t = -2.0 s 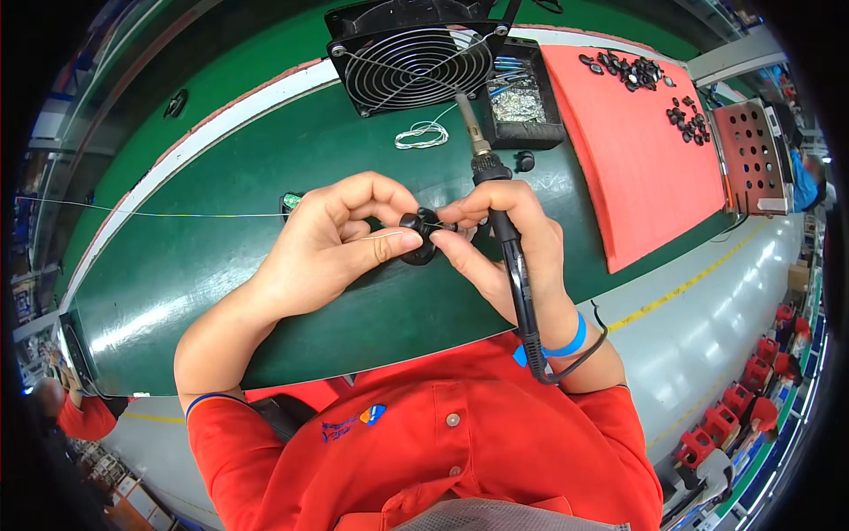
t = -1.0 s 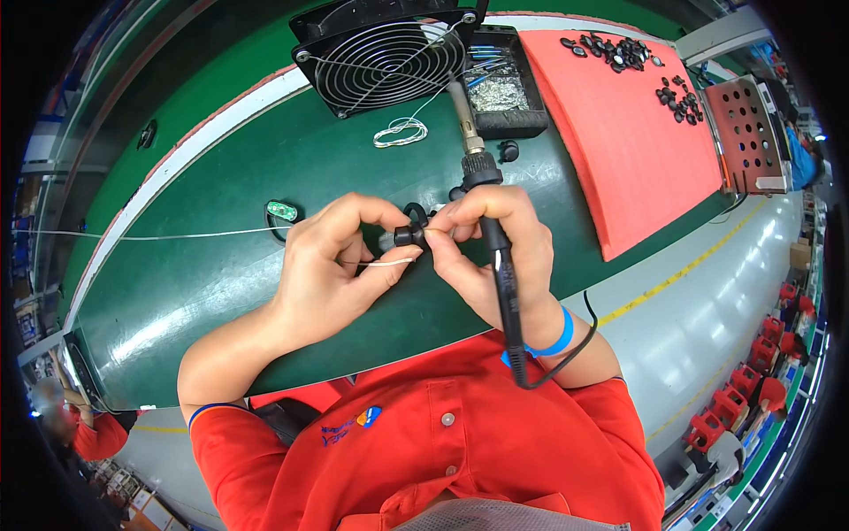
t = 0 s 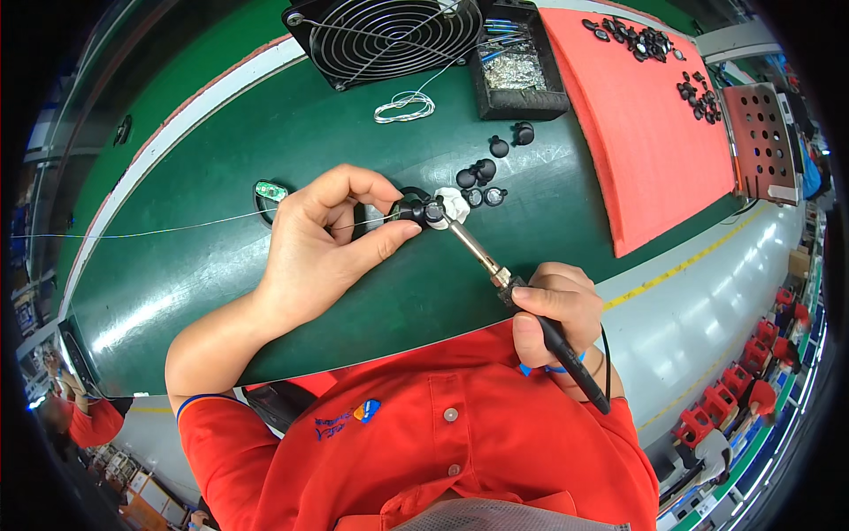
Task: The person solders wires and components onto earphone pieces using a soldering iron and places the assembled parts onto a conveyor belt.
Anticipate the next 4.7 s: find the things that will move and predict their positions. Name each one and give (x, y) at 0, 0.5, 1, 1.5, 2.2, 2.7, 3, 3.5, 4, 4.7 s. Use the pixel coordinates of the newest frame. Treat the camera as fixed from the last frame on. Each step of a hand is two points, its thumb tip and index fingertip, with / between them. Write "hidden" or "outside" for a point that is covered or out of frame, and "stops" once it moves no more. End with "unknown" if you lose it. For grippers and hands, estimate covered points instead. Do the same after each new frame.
soldering iron: (515, 292) (515, 285) (519, 282) (539, 278) (508, 294) (508, 293) (528, 290) (532, 179) (552, 192) (480, 171)
long solder wire: (232, 219) (234, 216) (236, 213) (241, 209) (232, 220) (233, 219) (236, 220) (213, 211) (125, 151) (158, 175)
black ear-hook earphone: (405, 210) (411, 206) (415, 204) (421, 201) (398, 214) (399, 213) (403, 214) (389, 226) (276, 160) (178, 107)
black ear-hook earphone: hidden hidden hidden hidden hidden hidden hidden (262, 12) (262, 12) (332, 178)
small round black earphone speaker: (434, 212) (434, 212) (434, 212) (434, 212) (434, 212) (434, 212) (434, 212) (417, 216) hidden hidden
small round black earphone speaker: (494, 196) (494, 196) (494, 196) (494, 196) (494, 196) (494, 196) (494, 196) (474, 198) (497, 215) (432, 209)
left hand: (403, 235)/(388, 201) (408, 233)/(393, 200) (413, 233)/(394, 199) (418, 232)/(402, 196) (400, 235)/(396, 197) (403, 235)/(396, 199) (403, 235)/(398, 201) (400, 233)/(416, 199) (211, 46)/(194, 32) (321, 181)/(335, 153)
right hand: (506, 307)/(515, 292) (505, 299)/(515, 281) (515, 301)/(523, 278) (530, 296)/(541, 277) (504, 307)/(511, 294) (503, 305)/(510, 292) (512, 312)/(526, 291) (500, 205)/(506, 193) (506, 216)/(521, 205) (440, 207)/(454, 178)

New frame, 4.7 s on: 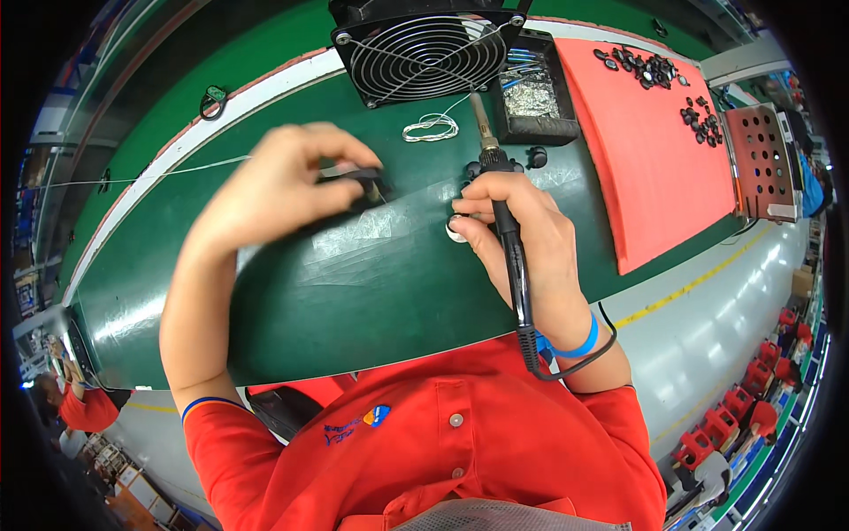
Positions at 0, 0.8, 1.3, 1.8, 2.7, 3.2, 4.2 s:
soldering iron: (500, 189) (526, 292) (524, 294) (528, 283) (536, 263) (485, 213) (537, 243)
long solder wire: (192, 169) (260, 212) (261, 209) (259, 208) (230, 192) (243, 206) (257, 208)
black ear-hook earphone: (363, 187) (377, 216) (385, 234) (385, 234) (387, 202) (423, 239) (427, 224)
left hand: (352, 190)/(365, 165) (418, 227)/(413, 224) (411, 229)/(411, 223) (412, 230)/(412, 224) (372, 214)/(399, 178) (409, 247)/(434, 219) (427, 246)/(429, 213)
right hand: (463, 221)/(477, 194) (507, 311)/(529, 285) (518, 304)/(527, 288) unknown

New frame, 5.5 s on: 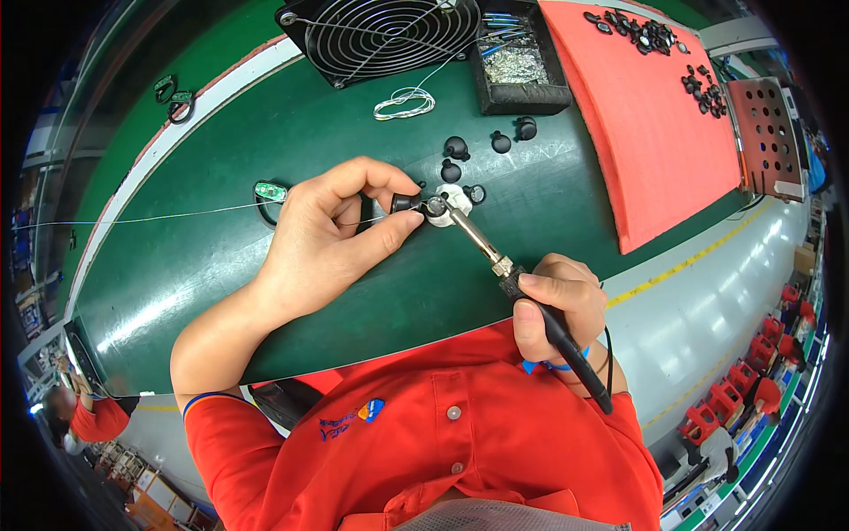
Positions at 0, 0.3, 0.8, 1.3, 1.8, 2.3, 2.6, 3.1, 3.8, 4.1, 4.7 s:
soldering iron: (516, 284) (521, 285) (520, 292) (516, 291) (550, 238) (541, 182) (534, 195) (541, 203) (494, 158) stops
long solder wire: hidden (232, 208) (229, 210) (229, 209) (231, 208) (199, 199) (56, 264) (103, 193) (74, 226) (164, 208) (207, 207)
black ear-hook earphone: hidden (406, 206) (414, 213) (414, 213) (413, 213) (375, 219) (175, 70) (151, 73) stops
black ear-hook earphone: (166, 89) (166, 89) (166, 89) (166, 89) (166, 89) (166, 89) (166, 89) (171, 95) (180, 104) (349, 187) (409, 217)
small round black earphone speaker: (476, 194) (476, 194) (476, 194) (476, 194) (476, 194) (492, 209) (488, 220) (484, 220) (440, 197) (435, 195) hidden
right hand: (508, 296)/(522, 280) (515, 298)/(528, 282) (513, 307)/(525, 290) (510, 301)/(520, 289) (506, 270)/(525, 251) (505, 218)/(506, 198) (502, 221)/(497, 215) (494, 229)/(507, 220) (448, 199)/(461, 174) (450, 201)/(462, 175) (436, 220)/(463, 173)

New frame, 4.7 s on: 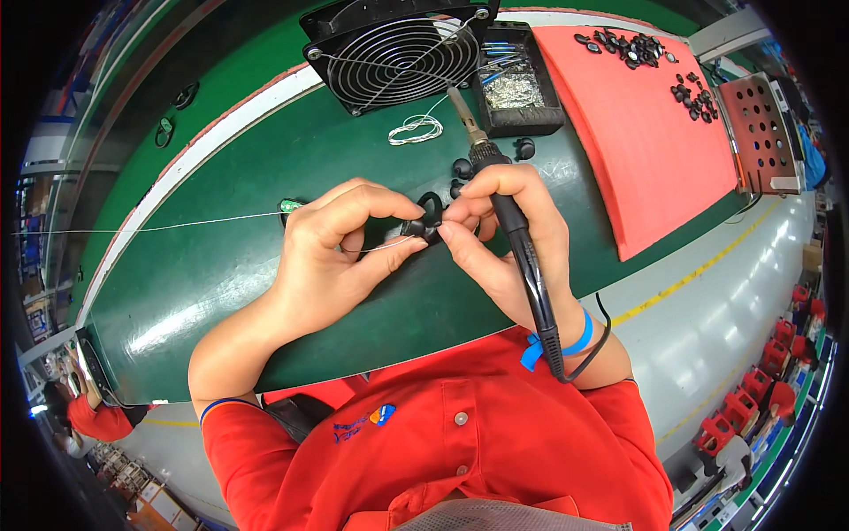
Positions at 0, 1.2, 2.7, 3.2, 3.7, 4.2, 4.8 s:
soldering iron: (496, 179) (516, 289) (522, 293) (522, 287) (525, 292) (545, 159) (556, 165)
long solder wire: (239, 218) (258, 224) (264, 223) (265, 222) (265, 224) (254, 224) (140, 183)
black ear-hook earphone: (422, 223) (416, 218) (424, 218) (427, 217) (427, 220) (412, 227) (298, 177)
left hand: (410, 245)/(407, 213) (413, 241)/(412, 208) (419, 244)/(417, 209) (417, 244)/(418, 210) (423, 246)/(420, 214) (420, 246)/(434, 210) (218, 74)/(199, 66)
right hand: (446, 232)/(468, 189) (508, 306)/(514, 287) (518, 307)/(522, 291) (521, 307)/(526, 284) (521, 308)/(526, 291) (540, 179)/(529, 163) (534, 192)/(537, 176)

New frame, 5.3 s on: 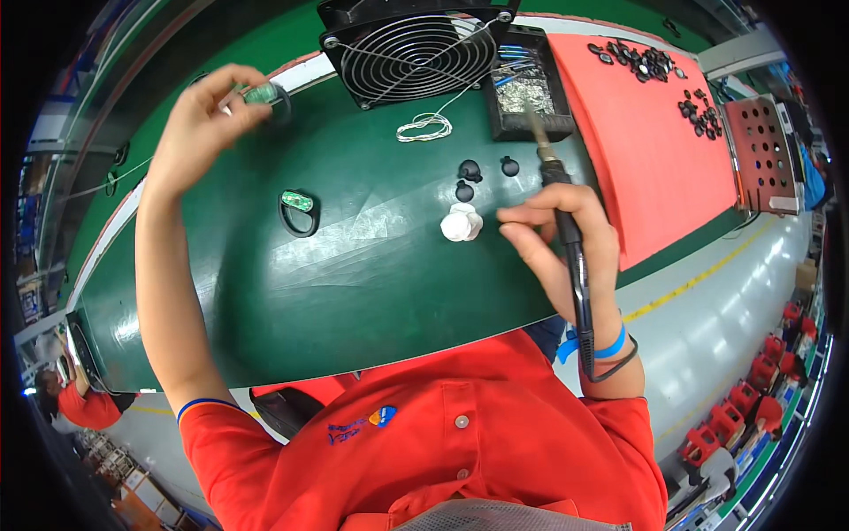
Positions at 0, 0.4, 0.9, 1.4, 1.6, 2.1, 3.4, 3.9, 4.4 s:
soldering iron: (558, 189) (496, 180) (506, 182) (494, 185) (503, 185) (538, 269) (532, 289) (546, 283) (525, 223)
long solder wire: (126, 174) (211, 187) (229, 193) (231, 201) (238, 210) (248, 214) (258, 215) (239, 202) (233, 219)
black ear-hook earphone: (188, 172) (139, 164) stops
black ear-hook earphone: (267, 100) (364, 198) (416, 219) (422, 230) (406, 222) (419, 199) (419, 199) (409, 215) (419, 229)
small round black earphone speaker: (492, 208) (453, 220) stops
left hand: (262, 110)/(263, 91) (369, 220)/(372, 208) (395, 233)/(389, 196) (417, 257)/(412, 223) (408, 243)/(404, 221) (416, 231)/(406, 214) (427, 229)/(429, 219) (409, 240)/(408, 204) (410, 225)/(415, 200)
right hand: (512, 226)/(536, 200) (463, 209)/(476, 187) (449, 236)/(474, 206) (442, 242)/(470, 204) (464, 234)/(477, 207) (513, 300)/(543, 254) (531, 298)/(539, 282) (544, 298)/(555, 274) (473, 260)/(488, 243)

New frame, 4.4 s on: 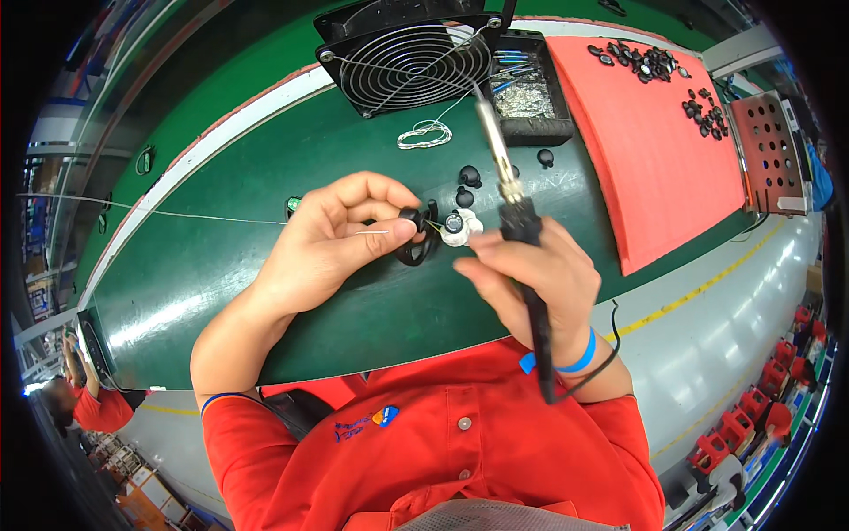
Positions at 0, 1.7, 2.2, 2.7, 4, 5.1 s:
soldering iron: (521, 226) (520, 291) hidden hidden (530, 291) (532, 291)
long solder wire: (239, 220) (263, 227) (264, 226) (265, 227) (277, 212) (280, 211)
black ear-hook earphone: (418, 232) (426, 209) (425, 207) (425, 206) (444, 203) (444, 202)
left hand: (408, 228)/(413, 204) (406, 236)/(419, 227) (402, 238)/(418, 227) (400, 237)/(418, 224) (415, 225)/(425, 211) (418, 220)/(429, 205)
right hand: (470, 263)/(483, 246) (520, 306)/(527, 285) unknown

